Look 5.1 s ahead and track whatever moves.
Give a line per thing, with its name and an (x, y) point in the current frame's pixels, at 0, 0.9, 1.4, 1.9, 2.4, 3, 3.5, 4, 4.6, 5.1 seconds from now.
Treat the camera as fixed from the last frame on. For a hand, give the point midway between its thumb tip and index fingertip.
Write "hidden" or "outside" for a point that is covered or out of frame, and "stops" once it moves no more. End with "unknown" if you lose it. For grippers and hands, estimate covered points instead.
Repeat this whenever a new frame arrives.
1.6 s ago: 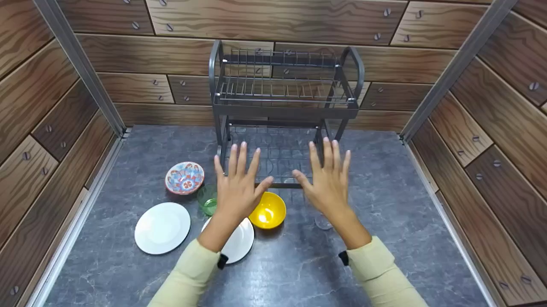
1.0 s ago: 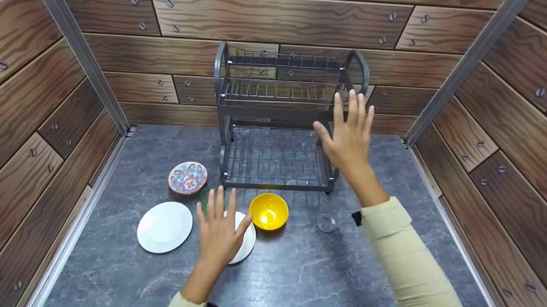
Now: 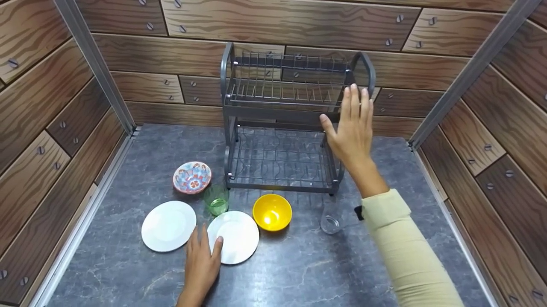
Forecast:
white plate: (233, 237) (235, 238) (232, 238) (234, 240) (235, 251) (235, 249) (232, 244) (227, 218) (219, 169) (215, 116)
left hand: (222, 233) (223, 236) (225, 236) (227, 236) (229, 237) (231, 236) (229, 229) (222, 206) (212, 159) (204, 107)

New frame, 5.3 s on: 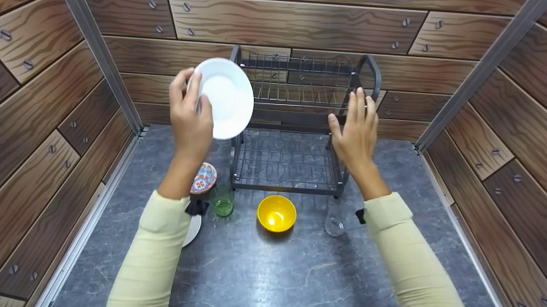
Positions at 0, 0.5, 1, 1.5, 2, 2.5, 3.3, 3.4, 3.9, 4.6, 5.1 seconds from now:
white plate: (223, 98) (228, 68) (237, 64) (246, 64) (246, 62) (245, 64) stops
left hand: (211, 89) (219, 57) (236, 54) (248, 64) (246, 61) (244, 61) (251, 61) (253, 62) (253, 61) (225, 103) (194, 168)

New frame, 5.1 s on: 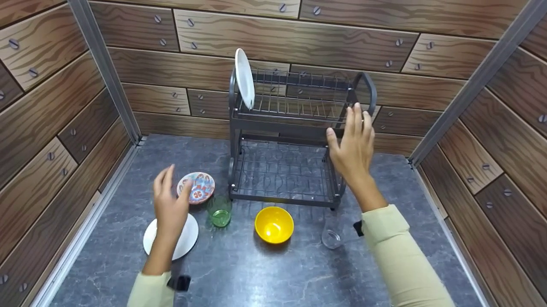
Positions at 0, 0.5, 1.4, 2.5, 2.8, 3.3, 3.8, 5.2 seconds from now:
white plate: (171, 235) (171, 235) (171, 237) (172, 237) (175, 232) (177, 209) (200, 174) (240, 82)
left hand: (193, 177) (168, 220) (167, 240) (169, 230) (172, 225) (172, 202) (195, 166) (236, 74)

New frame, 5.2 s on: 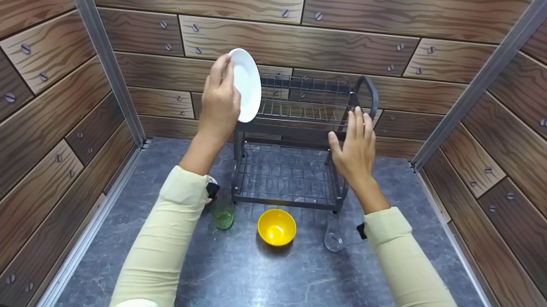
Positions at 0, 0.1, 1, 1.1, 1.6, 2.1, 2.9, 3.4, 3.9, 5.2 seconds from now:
white plate: (244, 85) (246, 85) (259, 83) (260, 83) (261, 77) (261, 77) (257, 69) (257, 83) stops
left hand: (240, 78) (244, 77) (264, 87) (264, 87) (263, 83) (264, 82) (271, 86) (274, 88) (265, 119) (236, 206)

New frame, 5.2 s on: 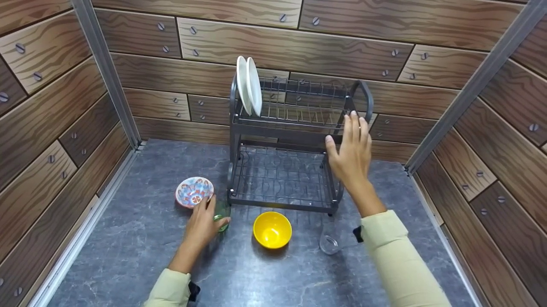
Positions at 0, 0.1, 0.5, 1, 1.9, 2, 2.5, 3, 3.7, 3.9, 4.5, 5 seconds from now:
green glass: (220, 217) (221, 217) (220, 215) (219, 210) (279, 211) (281, 211) (304, 192) (312, 185) (313, 179) (313, 177) (312, 168) (314, 161)
left hand: (232, 209) (232, 210) (231, 212) (228, 206) (275, 209) (277, 209) (267, 193) stops

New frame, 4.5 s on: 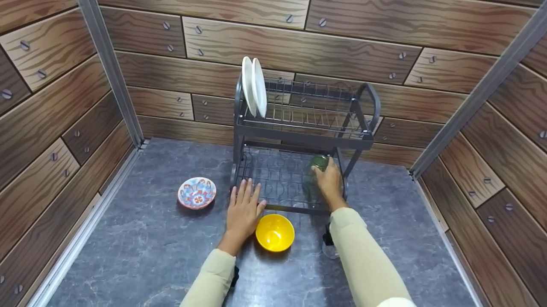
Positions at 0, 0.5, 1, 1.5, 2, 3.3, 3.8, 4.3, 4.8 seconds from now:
clear glass: (329, 245) (329, 245) (329, 245) (329, 245) (329, 245) (329, 245) (337, 246) (333, 238) (305, 226)
right hand: (328, 165) (330, 160) (332, 159) (332, 163) (331, 163) (349, 238) (347, 242) (344, 235) (330, 229)

